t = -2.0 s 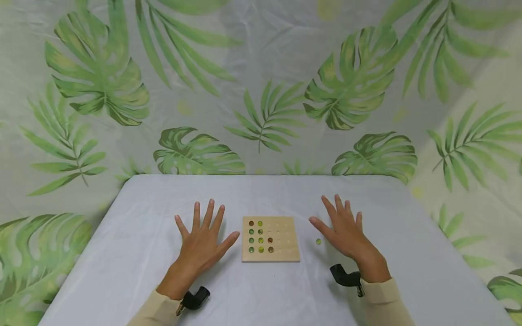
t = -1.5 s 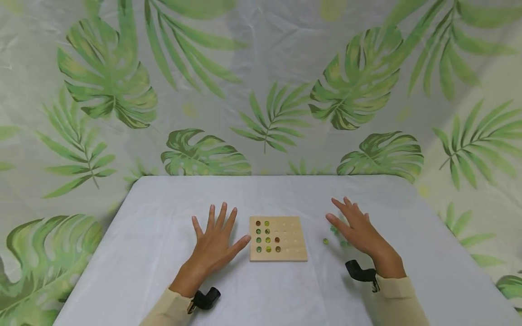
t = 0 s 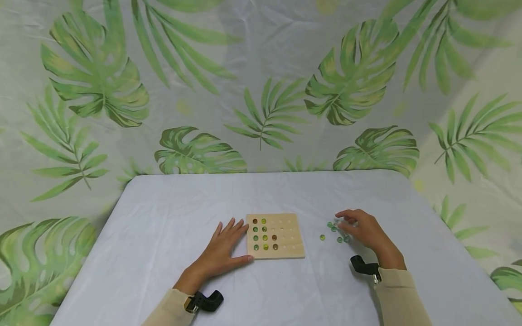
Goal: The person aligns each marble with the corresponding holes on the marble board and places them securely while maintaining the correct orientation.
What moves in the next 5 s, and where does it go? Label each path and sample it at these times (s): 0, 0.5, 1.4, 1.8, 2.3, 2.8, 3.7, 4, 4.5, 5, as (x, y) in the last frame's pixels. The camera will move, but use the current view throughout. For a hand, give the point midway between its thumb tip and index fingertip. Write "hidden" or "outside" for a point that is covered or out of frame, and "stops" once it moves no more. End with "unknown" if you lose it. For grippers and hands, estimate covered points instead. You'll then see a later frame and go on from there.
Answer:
clear glass marble: (336, 221) (335, 223) (335, 223) (335, 222) (326, 219) (314, 217) (285, 216) (279, 217) (274, 219) (273, 220)
right hand: (341, 220) (337, 223) (338, 224) (338, 223) (329, 219) (316, 216) (288, 215) (283, 215) (277, 218) (275, 219)

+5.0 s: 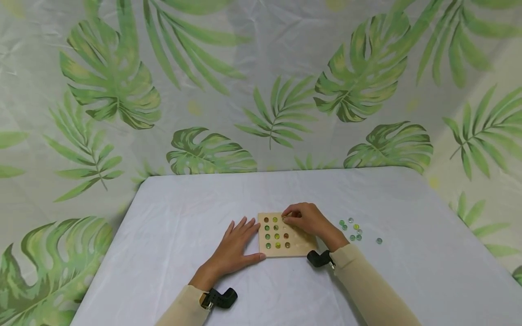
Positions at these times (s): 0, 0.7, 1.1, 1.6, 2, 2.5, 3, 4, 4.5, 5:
right hand: (286, 218) (286, 217) (287, 218) (287, 217) (291, 215) (309, 212) (328, 208) (348, 211) (352, 214) (351, 217)

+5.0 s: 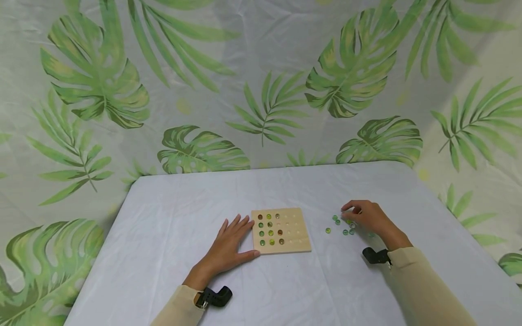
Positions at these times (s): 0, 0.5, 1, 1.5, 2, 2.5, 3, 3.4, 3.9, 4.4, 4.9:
clear glass marble: (343, 216) (343, 215) (343, 215) (343, 215) (343, 215) (343, 214) (341, 209) (332, 205) (317, 204) (303, 206) (292, 210)
right hand: (344, 212) (344, 212) (344, 214) (345, 214) (345, 214) (344, 213) (342, 207) (334, 204) (319, 204) (305, 206) (294, 210)

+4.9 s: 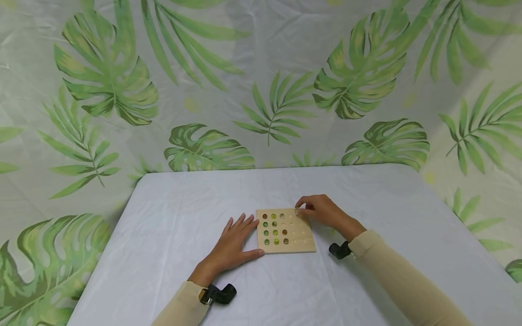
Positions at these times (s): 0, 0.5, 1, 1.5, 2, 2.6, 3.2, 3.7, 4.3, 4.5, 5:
right hand: (299, 210) (294, 211) (293, 213) (293, 214) (293, 214) (293, 213) (297, 209) (311, 210) (330, 213) (334, 215) (351, 220)

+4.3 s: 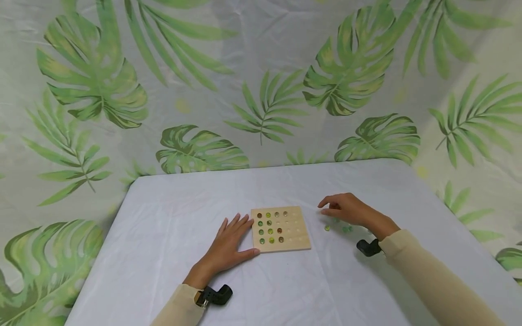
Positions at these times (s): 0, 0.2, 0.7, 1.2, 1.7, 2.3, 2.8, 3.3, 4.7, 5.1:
clear glass marble: hidden hidden hidden (351, 222) (351, 222) (350, 221) (349, 220) (343, 215) (304, 211) (296, 212)
right hand: (323, 210) (328, 211) (344, 216) (353, 221) (354, 221) (353, 221) (352, 220) (346, 214) (307, 210) (300, 211)

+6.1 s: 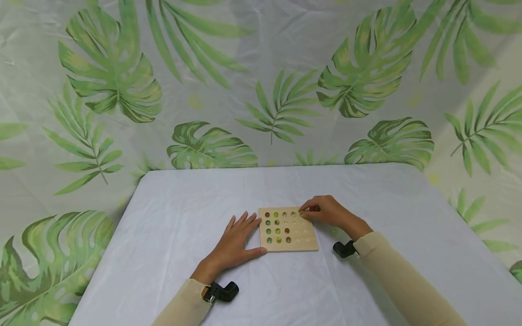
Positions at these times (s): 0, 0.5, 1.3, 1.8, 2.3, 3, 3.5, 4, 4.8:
right hand: (304, 213) (304, 213) (312, 211) (327, 212) (338, 213) stops

